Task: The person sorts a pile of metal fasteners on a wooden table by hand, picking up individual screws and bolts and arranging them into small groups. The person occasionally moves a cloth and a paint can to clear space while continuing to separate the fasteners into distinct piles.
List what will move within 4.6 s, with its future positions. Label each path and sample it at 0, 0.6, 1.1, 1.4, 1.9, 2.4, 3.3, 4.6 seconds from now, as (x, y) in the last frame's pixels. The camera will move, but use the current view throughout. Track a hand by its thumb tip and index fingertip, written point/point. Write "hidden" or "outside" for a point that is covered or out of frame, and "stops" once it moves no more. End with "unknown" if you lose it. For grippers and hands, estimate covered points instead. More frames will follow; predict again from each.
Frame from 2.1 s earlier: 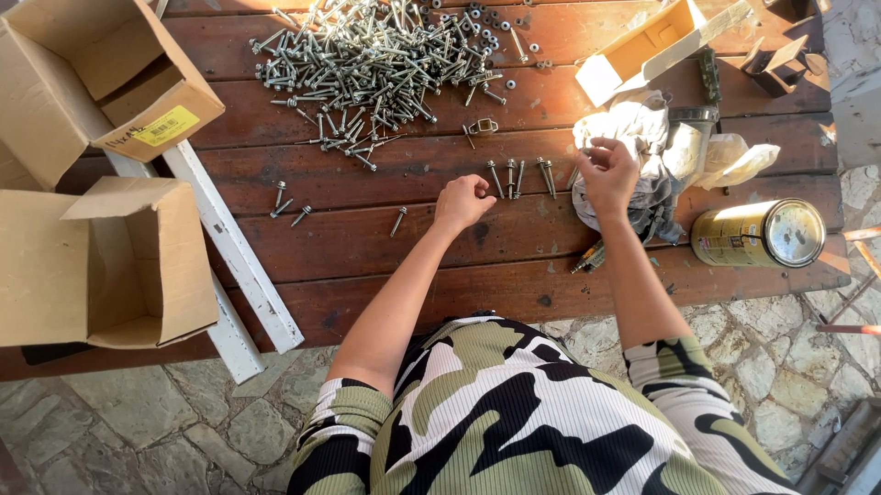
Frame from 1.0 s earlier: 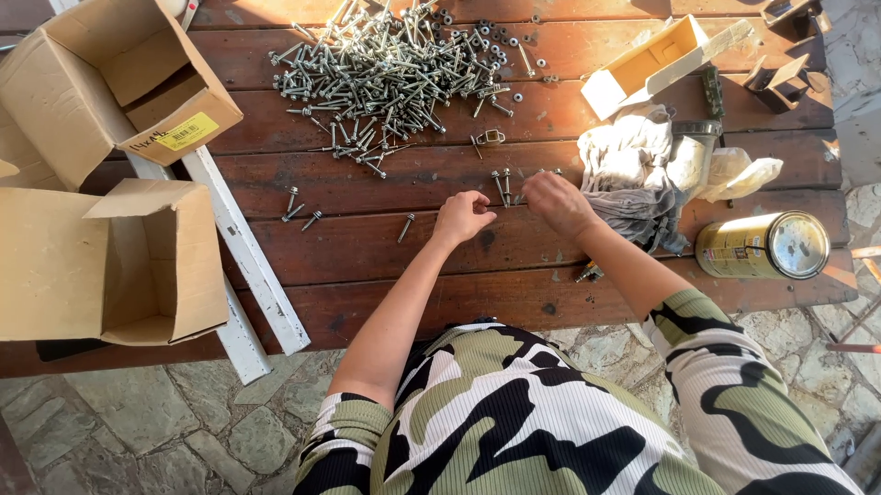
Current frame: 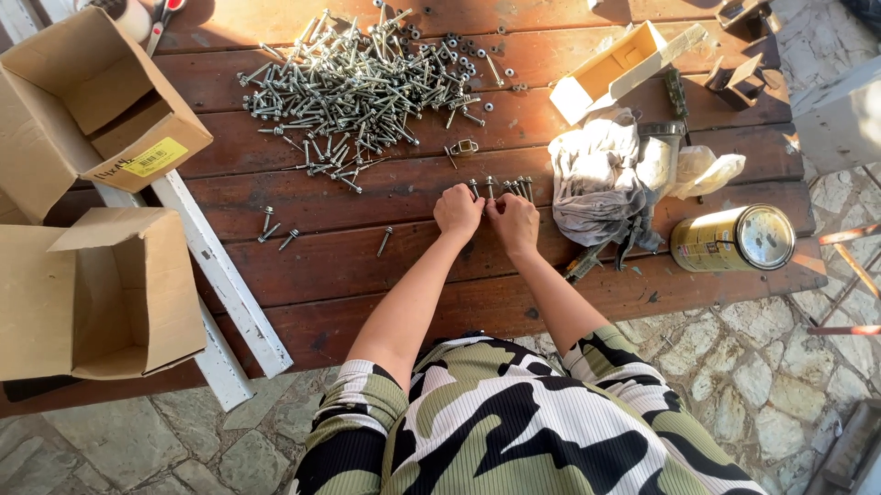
left hand: (480, 201)/(473, 202) (500, 198)/(498, 193) (486, 182)/(497, 155) (486, 178)/(500, 167) (393, 217)/(398, 198) (257, 236)/(251, 226) (255, 224)/(265, 225) (262, 230)/(260, 230)
right hand: (490, 202)/(498, 206) (524, 195)/(527, 181) (516, 208)/(529, 185) (514, 207)/(526, 183) (503, 208)/(506, 188) (302, 244)/(300, 234) (283, 242)/(290, 236) (274, 222)/(276, 214)

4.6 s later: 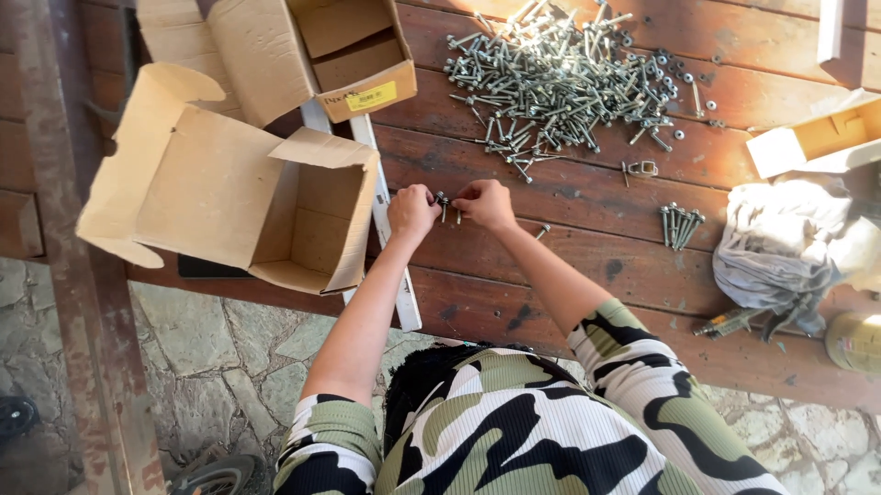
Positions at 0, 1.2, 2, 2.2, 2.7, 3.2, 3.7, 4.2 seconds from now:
silver hex-head screw: (541, 232) (567, 228) (596, 222) (596, 221) (615, 229) (577, 231) (559, 234) (576, 232)
short hex-head screw: (431, 199) (441, 215) stops
short hex-head screw: hidden hidden (526, 182) (526, 182) (526, 182) (526, 182) (530, 183) (554, 210)
left hand: (435, 205)/(433, 205) (470, 224)/(467, 225) (511, 258)/(506, 255) (509, 263)/(504, 261) (526, 259)/(522, 256) (519, 254)/(516, 251) (527, 185)/(530, 182) (557, 212)/(550, 201)
right hand: (456, 202)/(458, 195) (568, 242)/(568, 237) (596, 232)/(603, 226) (594, 232)/(600, 227) (611, 239)/(617, 233) (577, 243)/(580, 238) (565, 243)/(573, 241) (576, 236)/(578, 236)

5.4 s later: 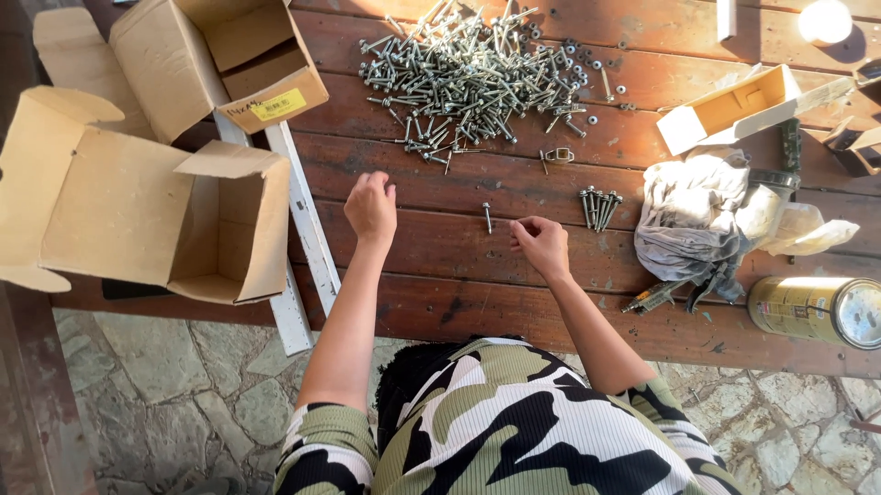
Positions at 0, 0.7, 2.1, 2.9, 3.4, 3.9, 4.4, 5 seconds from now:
short hex-head screw: hidden (411, 150) (435, 231) (360, 211) (360, 211) (360, 211) (360, 211) hidden
short hex-head screw: hidden hidden hidden hidden (430, 175) (354, 205) stops
left hand: (392, 191)/(387, 183) (408, 156)/(408, 148) (442, 237)/(435, 231) (414, 186)/(408, 175) (427, 182)/(423, 173) (360, 209)/(354, 205) (357, 174)/(345, 169) (464, 107)/(465, 102)
right hand: (512, 227)/(510, 225) (531, 237)/(528, 235) (457, 254)/(454, 244) (476, 255)/(473, 247) (493, 251)/(491, 244) (459, 259)/(455, 252) (470, 254)/(467, 248) (519, 251)/(516, 245)

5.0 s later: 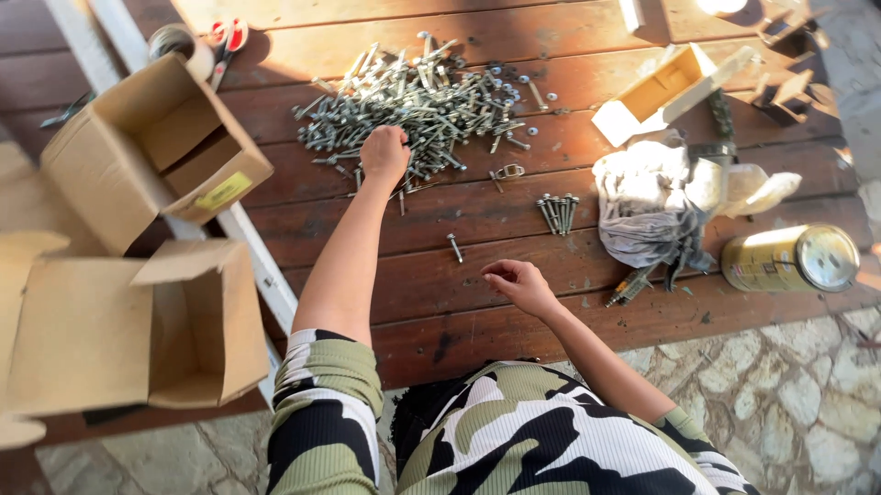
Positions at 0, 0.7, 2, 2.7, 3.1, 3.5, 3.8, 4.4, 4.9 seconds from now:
short hex-head screw: (405, 139) (424, 163) (331, 267) (324, 270) (324, 270) hidden hidden hidden hidden
short hex-head screw: hidden hidden hidden (359, 169) (366, 188) (326, 255) (328, 271) hidden hidden
left hand: (404, 150)/(404, 144) (430, 169)/(431, 164) (341, 267)/(337, 264) (381, 188)/(367, 185) (376, 184)/(368, 176) (318, 248)/(311, 241) (329, 278)/(318, 265) (343, 243)/(338, 235) (358, 189)/(355, 188)
right hand: (486, 278)/(483, 272) (491, 239)/(487, 232) (467, 264)/(460, 261) (498, 258)/(492, 254) (486, 259)/(481, 254) (461, 267)/(455, 262) (443, 279)/(436, 275) (460, 277)/(453, 272) (488, 275)/(482, 270)

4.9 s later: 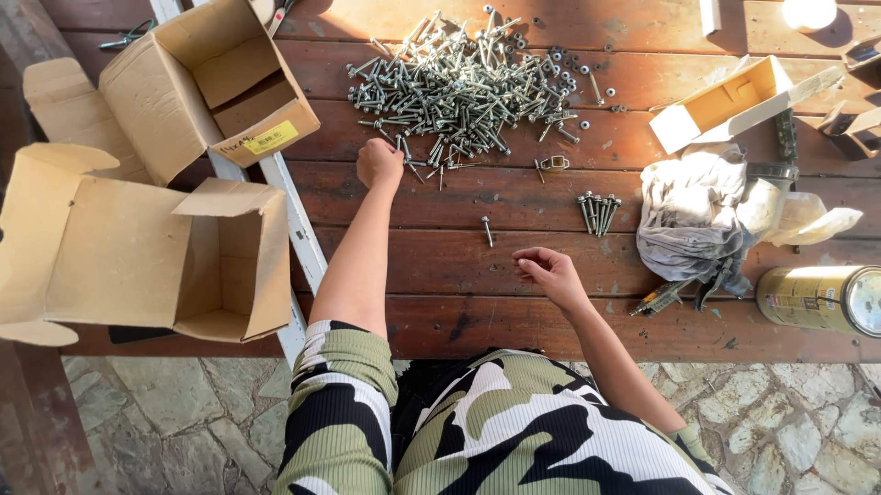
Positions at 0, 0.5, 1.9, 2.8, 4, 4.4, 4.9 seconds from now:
short hex-head screw: (384, 139) (391, 168) hidden hidden hidden hidden hidden
short silver screw: hidden hidden (380, 128) (399, 103) hidden (376, 265) (376, 265)
left hand: (399, 155)/(396, 153) (389, 182)/(385, 179) (379, 132)/(374, 127) (397, 104)/(392, 101) (367, 175)/(362, 172) (367, 110)/(368, 110) (368, 102)/(371, 99)
right hand: (519, 260)/(514, 254) (491, 248)/(483, 243) (505, 249)/(499, 242) (534, 253)/(529, 245) (517, 259)/(510, 251) (539, 264)/(534, 256) (531, 260)/(527, 253)

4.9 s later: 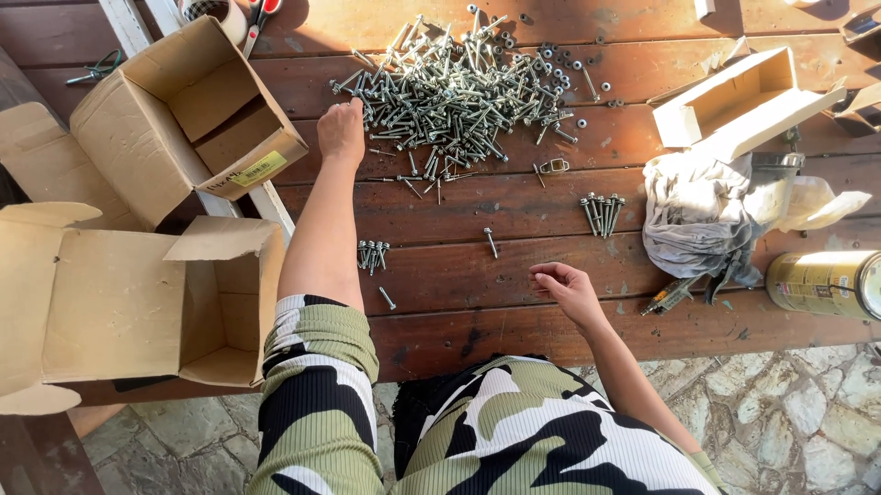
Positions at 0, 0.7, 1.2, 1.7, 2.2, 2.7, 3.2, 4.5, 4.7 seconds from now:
silver hex-head screw: (491, 242) (491, 242) (491, 242) (444, 256) (444, 263) (449, 287) (438, 274) (494, 259) (494, 259)
short silver screw: (387, 297) (387, 297) (382, 307) (377, 315) (403, 300) (445, 310) (436, 298) (384, 292) (384, 292)
short hex-head screw: (354, 96) (349, 170) (383, 271) (380, 272) (380, 272) (380, 272) (380, 272) hidden hidden
left hand: (353, 120)/(356, 118) (347, 179)/(343, 172) (389, 292)/(382, 279) (395, 315)/(378, 304) (405, 307)/(403, 303) (442, 310)/(444, 302) (422, 300)/(428, 294) (367, 198)/(355, 200) (367, 169)/(356, 170)
right hand: (537, 275)/(532, 268) (504, 272)/(498, 265) (437, 283)/(428, 278) (440, 274)/(435, 271) (448, 288)/(443, 277) (463, 301)/(455, 294) (458, 285)/(444, 280) (483, 289)/(471, 275) (510, 300)/(498, 287)

